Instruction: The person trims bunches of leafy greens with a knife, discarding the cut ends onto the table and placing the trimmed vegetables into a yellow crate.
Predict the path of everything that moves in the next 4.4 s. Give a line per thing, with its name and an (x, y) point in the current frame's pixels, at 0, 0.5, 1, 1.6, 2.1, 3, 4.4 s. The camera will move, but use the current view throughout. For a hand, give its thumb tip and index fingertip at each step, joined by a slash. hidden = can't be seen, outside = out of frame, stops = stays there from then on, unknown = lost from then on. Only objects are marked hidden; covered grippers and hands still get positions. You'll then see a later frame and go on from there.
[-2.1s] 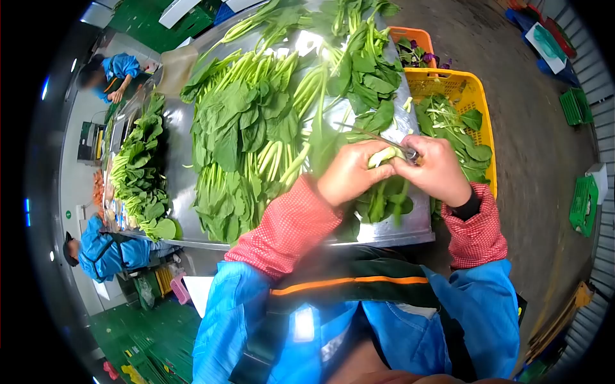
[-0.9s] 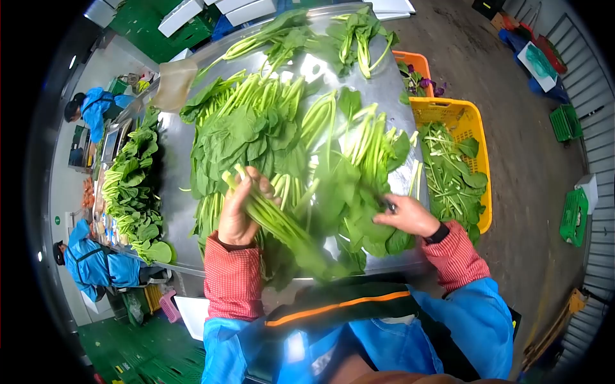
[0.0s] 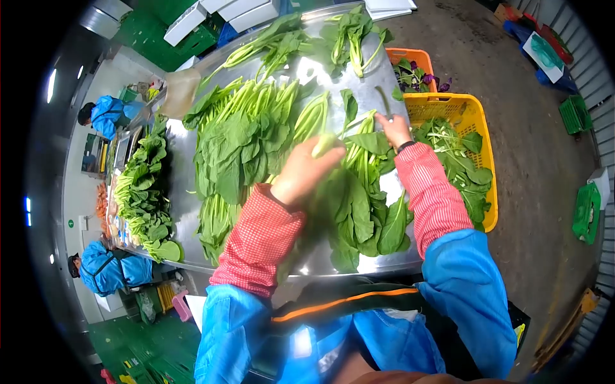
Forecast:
curved knife: (384, 104) (396, 89) (463, 142) (386, 110) (370, 108) (413, 146) (376, 139)
bunch of leafy green stalks: (317, 187) (352, 177) (401, 179) (276, 197) (309, 200) (381, 203) (351, 234)
left hand: (342, 151)/(342, 147) (371, 139)/(360, 116) (405, 140)/(403, 124) (218, 131)/(248, 117) (322, 159)/(320, 155) (384, 182)/(390, 158) (354, 178)/(355, 145)
right hand: (377, 117)/(383, 125) (385, 125)/(391, 123) (449, 146)/(453, 141) (387, 128)/(394, 119) (368, 128)/(379, 128) (425, 154)/(429, 149) (372, 188)/(370, 163)

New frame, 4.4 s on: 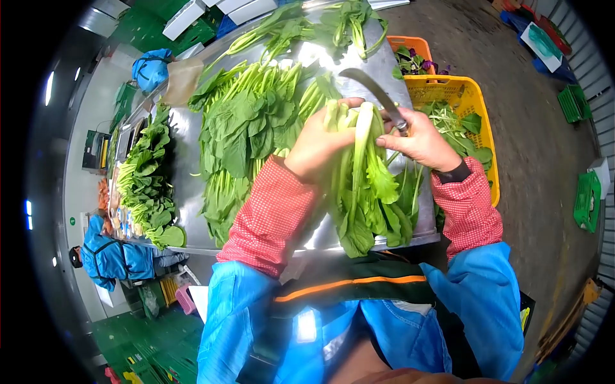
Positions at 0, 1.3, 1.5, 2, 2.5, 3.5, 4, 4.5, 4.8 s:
curved knife: (381, 97) (400, 100) (386, 98) (381, 77) (421, 97) (362, 129) (410, 134) (311, 123) (345, 87)
bunch of leafy green stalks: (363, 173) (197, 229) stops
bunch of leafy green stalks: hidden hidden hidden (357, 142) (373, 165) (281, 182) (245, 211) (264, 199) (322, 175)
loose leaves and stem trimmings: hidden (386, 194) (386, 194) (386, 194) (386, 194) (386, 194) (392, 173) stops
left hand: (362, 129)/(362, 103) (205, 208)/(186, 196) (181, 177)/(167, 166) (372, 125)/(369, 103) (381, 130)/(393, 131) (248, 124)/(261, 118) (227, 172)/(235, 177) (275, 175)/(276, 166) (329, 155)/(323, 138)
right hand: (379, 141)/(375, 120) (392, 116)/(403, 115) (379, 108)/(397, 113) (374, 108)/(386, 107) (417, 127)/(413, 120) (359, 140)/(366, 119) (413, 150)/(416, 132) (308, 151)/(312, 149) (339, 117)/(346, 120)

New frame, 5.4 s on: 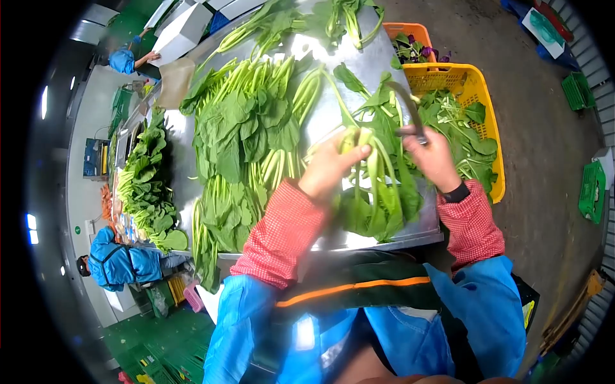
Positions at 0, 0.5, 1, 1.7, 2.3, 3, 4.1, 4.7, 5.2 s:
curved knife: (411, 109) (335, 123) (354, 125) (378, 128) (369, 97) (325, 128) (350, 90) (364, 89) (344, 90)
bunch of leafy green stalks: (370, 178) (343, 192) (275, 214) (336, 187) (319, 187) (143, 252) (196, 242) stops
bunch of leafy green stalks: hidden hidden hidden hidden hidden hidden (320, 160) (347, 173) (319, 174)
left hand: (366, 149)/(368, 138) (351, 173)/(353, 150) (270, 177)/(272, 178) (342, 148)/(340, 136) (343, 165)/(325, 136) (162, 211)/(152, 200) (334, 141)/(333, 120) (346, 150)/(343, 134) (327, 151)/(327, 141)
right hand: (403, 140)/(400, 133) (343, 152)/(347, 156) (334, 162)/(341, 155) (383, 127)/(388, 123) (365, 143)/(370, 139) (326, 153)/(332, 156) (349, 116)/(354, 109) (359, 127)/(359, 118) (345, 107)/(358, 91)

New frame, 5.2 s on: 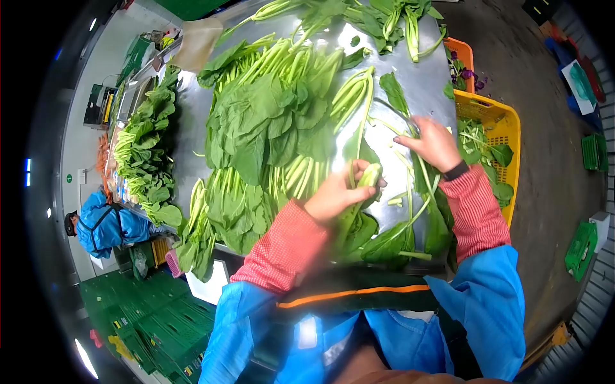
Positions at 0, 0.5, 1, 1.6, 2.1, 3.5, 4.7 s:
curved knife: (400, 115) (393, 64) (437, 94) (507, 116) (555, 88) (376, 166) hidden
bunch of leafy green stalks: (356, 206) (329, 158) (373, 143) (444, 220) (487, 321) (191, 243) (191, 243)
bunch of leafy green stalks: hidden hidden hidden hidden hidden (306, 208) (364, 224)
left hand: (373, 189)/(374, 174) (346, 121)/(337, 111) (395, 111)/(384, 85) (444, 162)/(436, 117) (416, 131)/(396, 32) (197, 196)/(171, 185) (391, 205)/(387, 179)
right hand: (398, 136)/(414, 120) (381, 86)/(385, 86) (435, 121)/(440, 110) (483, 156)/(486, 133) (523, 128)/(528, 109) (370, 186)/(376, 197) (433, 182)/(438, 181)

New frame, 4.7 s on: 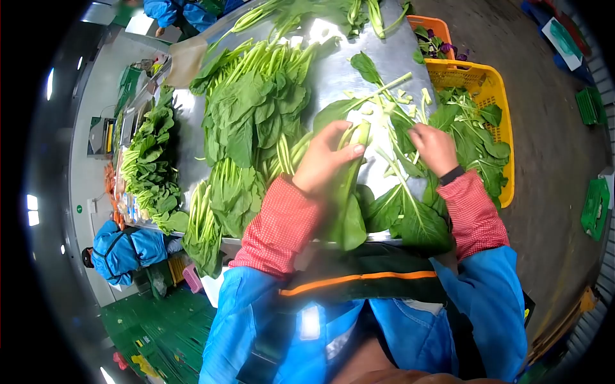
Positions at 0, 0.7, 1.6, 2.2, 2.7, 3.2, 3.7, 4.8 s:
curved knife: hidden (365, 123) (291, 136) (356, 135) (323, 123) (306, 129) (301, 112) (360, 98)
bunch of leafy green stalks: (350, 182) (357, 199) (265, 210) (325, 196) (324, 201) (275, 222) (285, 180) (326, 183)
left hand: (363, 149)/(356, 128) (367, 169)/(364, 159) (260, 173)/(264, 169) (328, 164)/(324, 152) (334, 167)/(323, 134) (254, 184)/(257, 181) (286, 154)/(275, 135) (331, 152)/(329, 133)
right hand: (411, 133)/(416, 132) (366, 159)/(368, 153) (297, 162)/(298, 152) (359, 141)/(364, 136) (333, 153)/(338, 149) (304, 149)/(314, 154) (301, 151)/(303, 141) (354, 136)/(358, 128)

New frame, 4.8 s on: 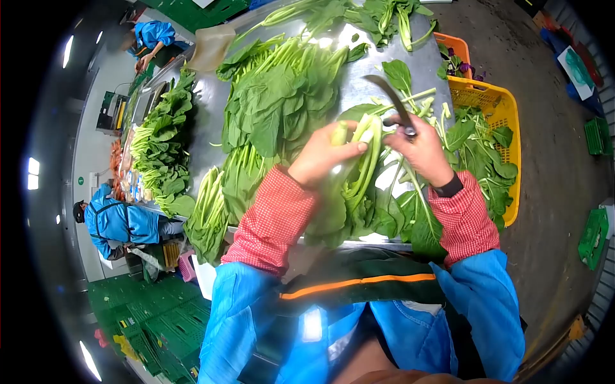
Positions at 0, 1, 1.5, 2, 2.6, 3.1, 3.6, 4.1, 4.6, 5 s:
curved knife: (395, 100) (404, 97) (325, 98) (347, 132) (395, 142) (340, 148) (314, 134) (428, 128) (382, 121) (417, 85)
bunch of leafy green stalks: (351, 178) (354, 187) (349, 181) (183, 191) (207, 208) stops
large pile of leafy greens: (248, 178) (248, 178) (248, 178) (248, 178) (248, 178) (265, 192) (282, 185) (364, 178) (389, 184) (389, 184)
loose leaves and stem trimmings: (413, 192) (413, 192) (413, 192) (413, 192) (430, 153) (440, 166) (469, 147) (469, 147) (469, 147) hidden
single leafy green stalk: hidden hidden hidden hidden hidden hidden hidden hidden (383, 135) (418, 139)
left hand: (363, 146)/(361, 129) (363, 145)/(360, 139) (356, 156)/(347, 106) (153, 157)/(152, 139) (222, 168)/(201, 156) (243, 183)/(224, 180) (272, 196)/(262, 187) (331, 233)/(333, 230) (333, 174)/(334, 174) (381, 108)/(380, 100)
right hand: (387, 134)/(390, 128) (389, 136)/(392, 137) (336, 120)/(351, 109) (344, 154)/(349, 152) (395, 160)/(407, 148) (341, 165)/(348, 154) (315, 170)/(316, 166) (429, 147)/(433, 135) (379, 131)/(388, 124) (413, 123)/(412, 119)

